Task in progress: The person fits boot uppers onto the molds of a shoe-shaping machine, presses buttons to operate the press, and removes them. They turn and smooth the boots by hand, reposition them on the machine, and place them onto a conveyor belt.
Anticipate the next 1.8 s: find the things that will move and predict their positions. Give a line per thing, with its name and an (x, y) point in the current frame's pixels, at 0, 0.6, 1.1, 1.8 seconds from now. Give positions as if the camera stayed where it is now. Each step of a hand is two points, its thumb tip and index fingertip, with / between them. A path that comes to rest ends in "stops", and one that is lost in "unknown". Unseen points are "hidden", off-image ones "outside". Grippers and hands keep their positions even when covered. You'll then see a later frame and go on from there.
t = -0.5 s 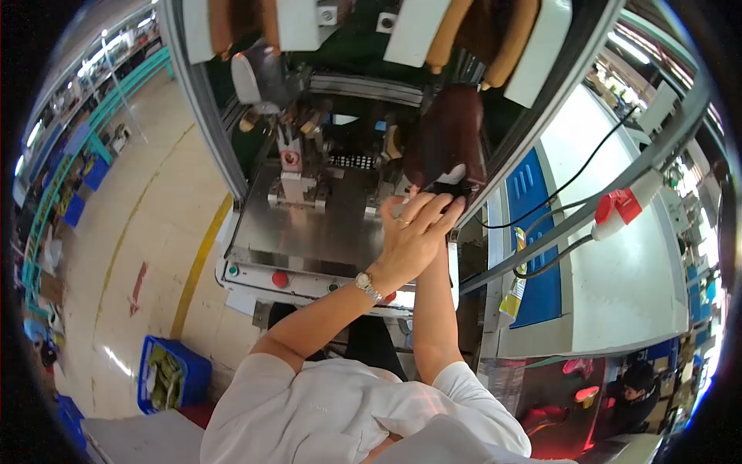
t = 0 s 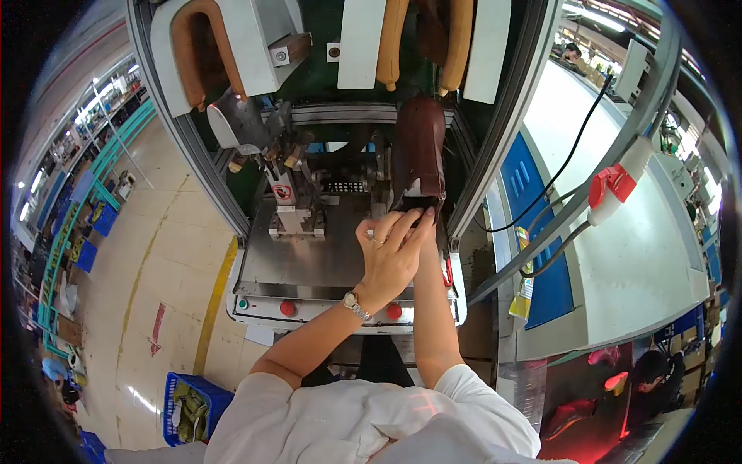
dark reddish-brown boot upper: (420, 151) (411, 135) stops
left hand: (412, 239)/(430, 214) (392, 294)/(411, 286) (407, 259)/(419, 248) (405, 173)/(411, 166)
right hand: (407, 207)/(402, 207) (448, 306)/(468, 293) (460, 303)/(475, 302) (463, 306)/(472, 302)

